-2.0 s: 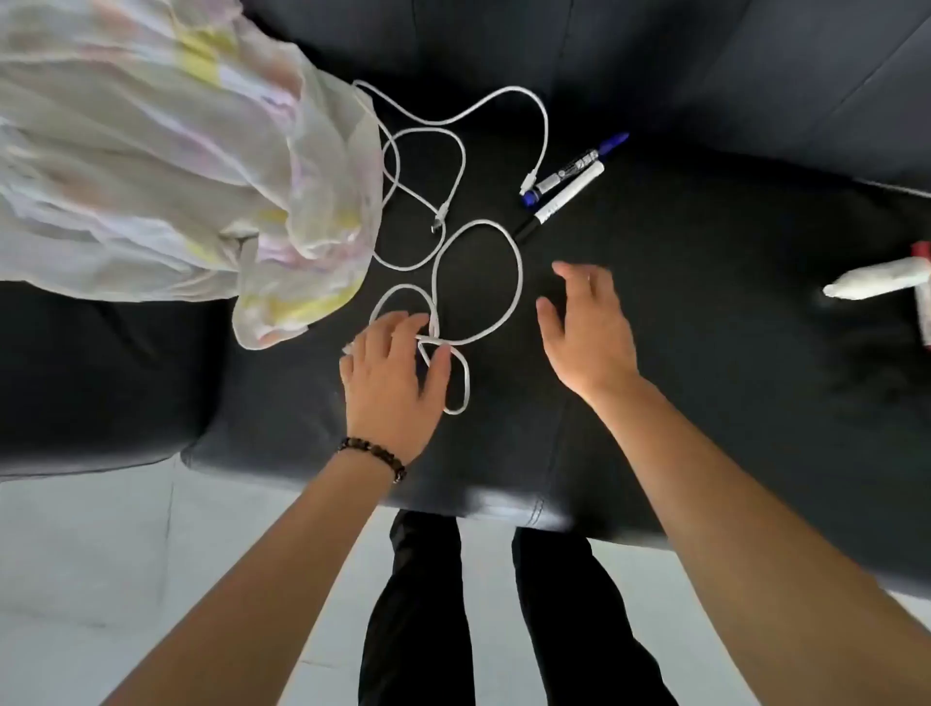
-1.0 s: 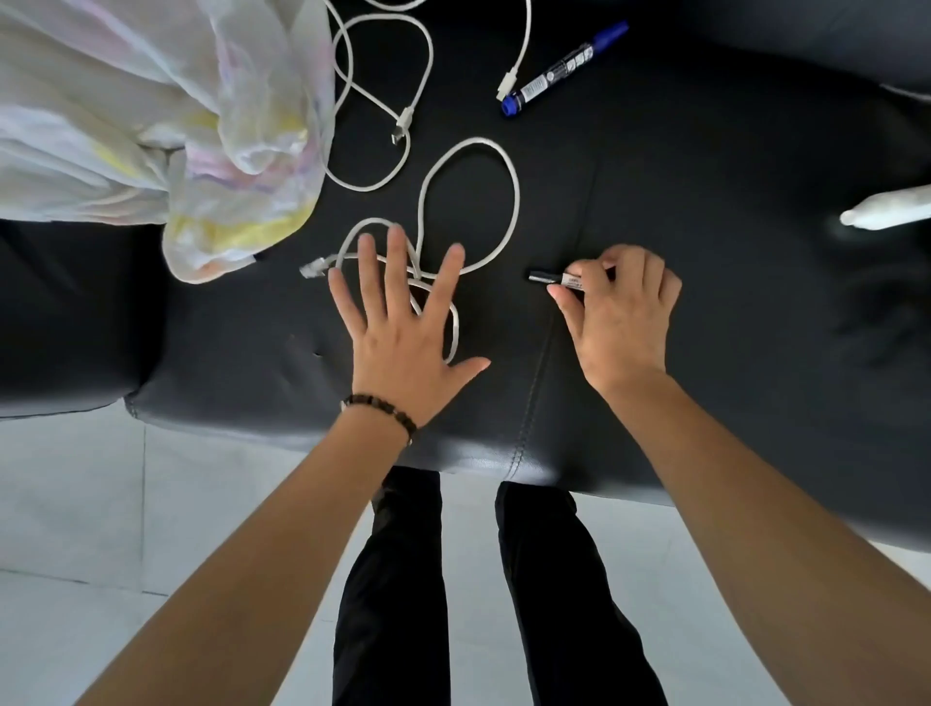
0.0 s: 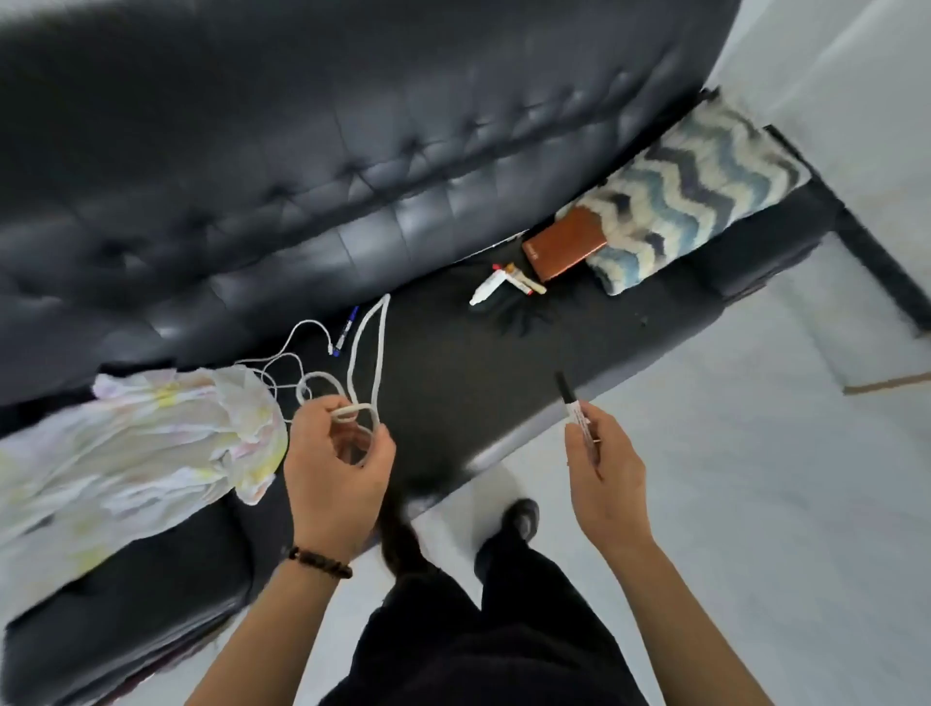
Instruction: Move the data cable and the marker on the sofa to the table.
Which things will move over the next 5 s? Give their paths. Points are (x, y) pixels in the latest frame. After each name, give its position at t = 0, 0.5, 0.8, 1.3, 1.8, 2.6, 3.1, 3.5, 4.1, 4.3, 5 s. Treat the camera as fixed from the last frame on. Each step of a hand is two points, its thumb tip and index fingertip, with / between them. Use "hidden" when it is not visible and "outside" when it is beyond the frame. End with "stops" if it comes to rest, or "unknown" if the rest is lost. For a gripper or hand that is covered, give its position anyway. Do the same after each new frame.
white data cable: (354, 396) outside outside outside outside outside outside outside outside stops
white marker with black cap: (577, 415) outside outside outside outside outside outside outside outside stops
left hand: (384, 428)/(360, 413) (904, 632)/outside outside outside outside outside outside outside outside outside outside
right hand: (574, 428)/(568, 408) outside outside outside outside outside outside outside outside outside outside

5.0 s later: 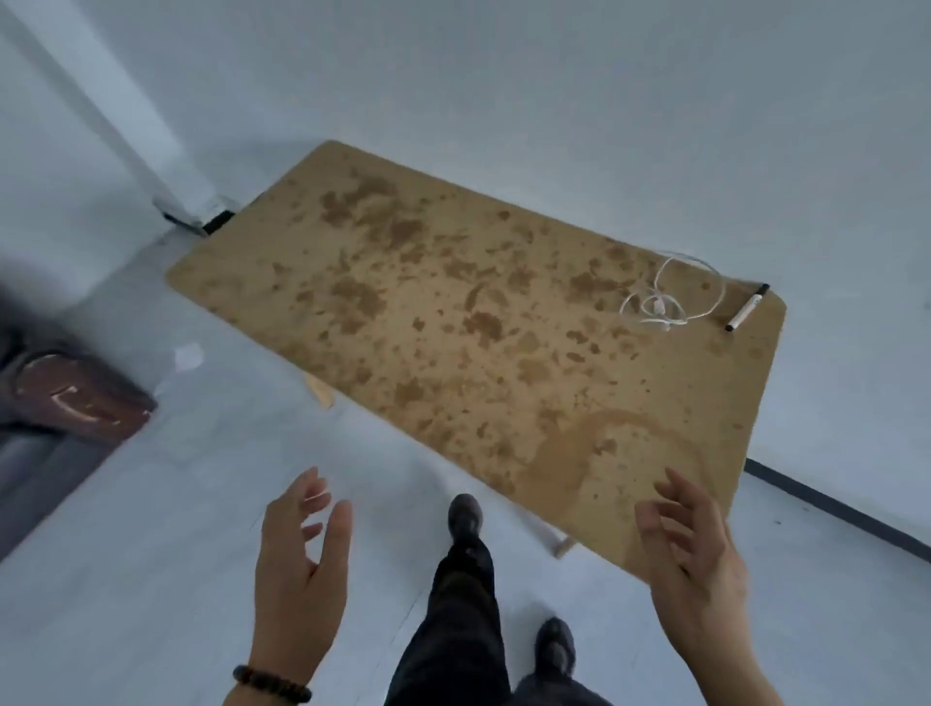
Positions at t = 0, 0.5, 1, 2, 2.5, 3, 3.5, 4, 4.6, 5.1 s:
left hand: (344, 508)/(325, 468) outside outside outside outside outside outside outside outside outside
right hand: (646, 509)/(655, 475) outside/(46, 671) outside outside outside outside outside outside outside outside

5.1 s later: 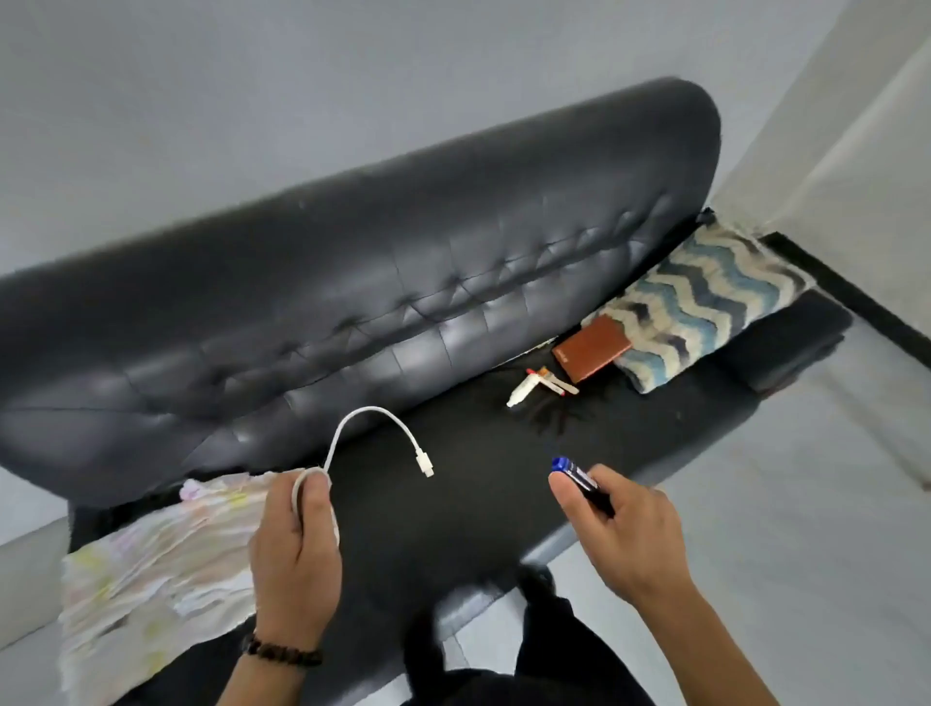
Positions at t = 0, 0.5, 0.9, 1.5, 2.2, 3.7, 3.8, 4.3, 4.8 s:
white data cable: (329, 463) (815, 564) outside outside outside outside outside stops
blue marker: (583, 485) outside outside outside hidden outside outside outside outside
left hand: (312, 480)/(332, 492) (851, 587)/(839, 623) outside outside outside outside outside outside outside
right hand: (563, 484)/(601, 513) outside outside outside outside outside outside outside outside

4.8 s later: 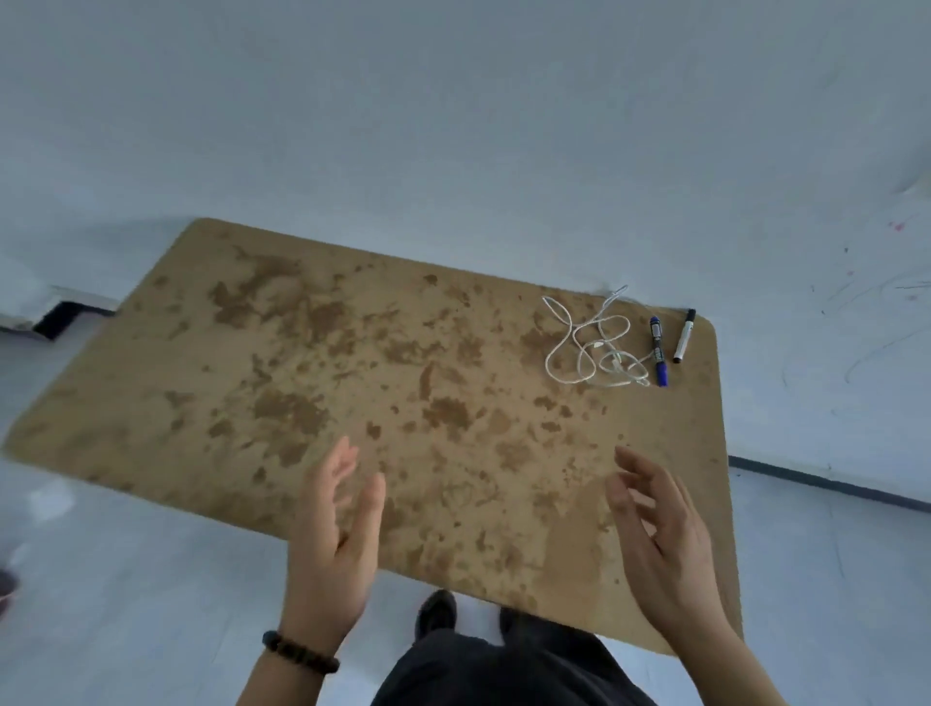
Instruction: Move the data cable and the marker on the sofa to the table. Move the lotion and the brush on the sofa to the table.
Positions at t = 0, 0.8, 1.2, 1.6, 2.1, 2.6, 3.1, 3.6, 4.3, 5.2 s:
right hand: (617, 485)/(612, 453) outside outside outside unknown

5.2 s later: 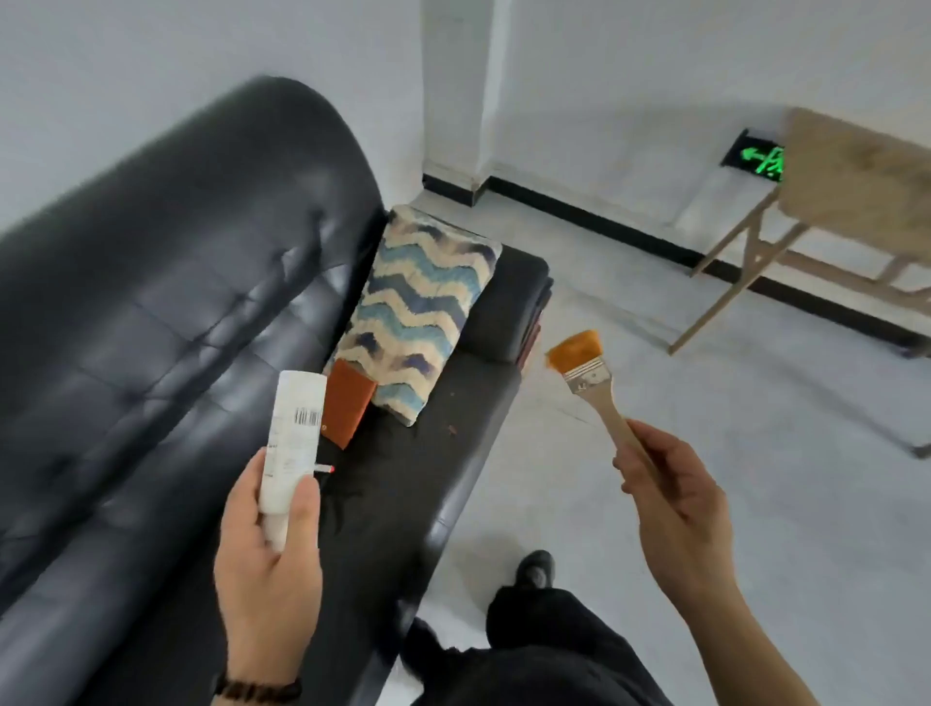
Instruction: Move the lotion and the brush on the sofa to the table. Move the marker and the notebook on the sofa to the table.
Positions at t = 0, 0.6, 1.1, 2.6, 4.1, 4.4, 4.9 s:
white lotion tube: (291, 451) (894, 310) outside outside outside outside hidden
wooden-handled paintbrush: (607, 410) outside outside outside outside hidden hidden
left hand: (310, 481)/(272, 444) (905, 344)/(857, 298) outside outside outside outside outside
right hand: (621, 454)/(622, 431) outside outside outside outside outside outside

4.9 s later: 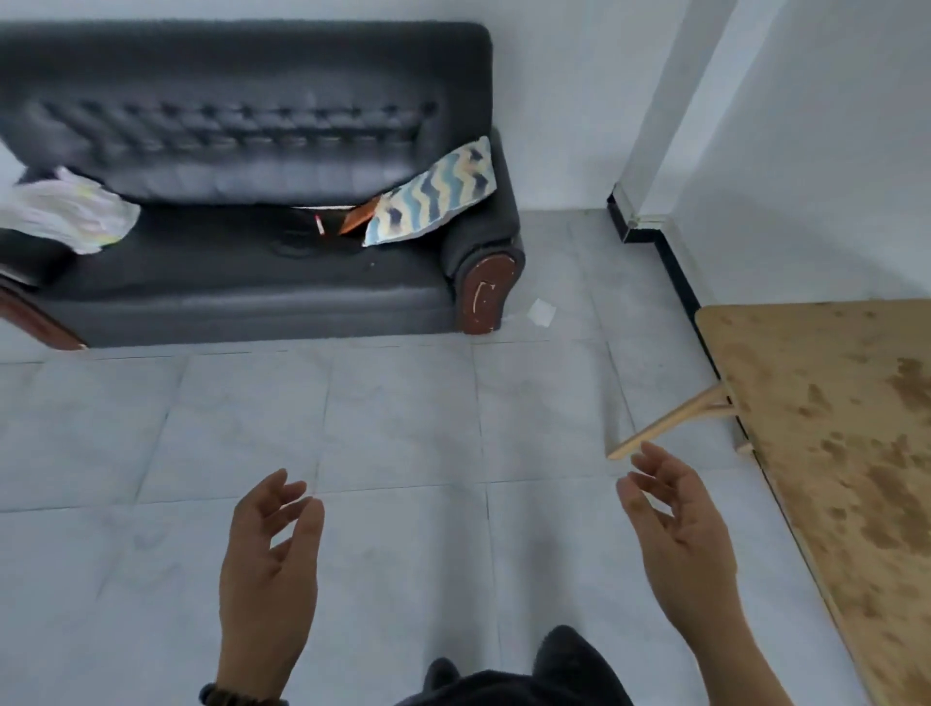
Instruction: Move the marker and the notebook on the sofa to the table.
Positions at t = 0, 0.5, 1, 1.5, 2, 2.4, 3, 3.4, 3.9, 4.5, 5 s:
white marker with red cap: (320, 223) (320, 223) (320, 223) (320, 223) (320, 223) (320, 223) (312, 230) (271, 177) outside (313, 33) (407, 143)
brown notebook: (359, 215) (359, 215) (359, 215) (359, 215) (359, 215) (360, 215) (357, 223) (336, 176) (328, 47) (268, 138) (304, 368)
left hand: (313, 505)/(292, 473) (231, 273)/(215, 256) (197, 134)/(183, 120) (221, 103)/(218, 97) (305, 212)/(300, 213) (316, 233)/(315, 238) (316, 234)/(312, 243) (268, 187)/(269, 184) outside/(198, 0) (292, 34)/(302, 50) (373, 134)/(400, 150)
right hand: (623, 485)/(635, 452) (428, 261)/(435, 246) (331, 121)/(336, 108) (299, 104)/(307, 99) (336, 211)/(350, 216) (348, 223)/(349, 227) (348, 230)/(351, 233) (341, 168)/(344, 172) (327, 30)/(331, 33) (246, 154)/(245, 149) (270, 408)/(275, 412)

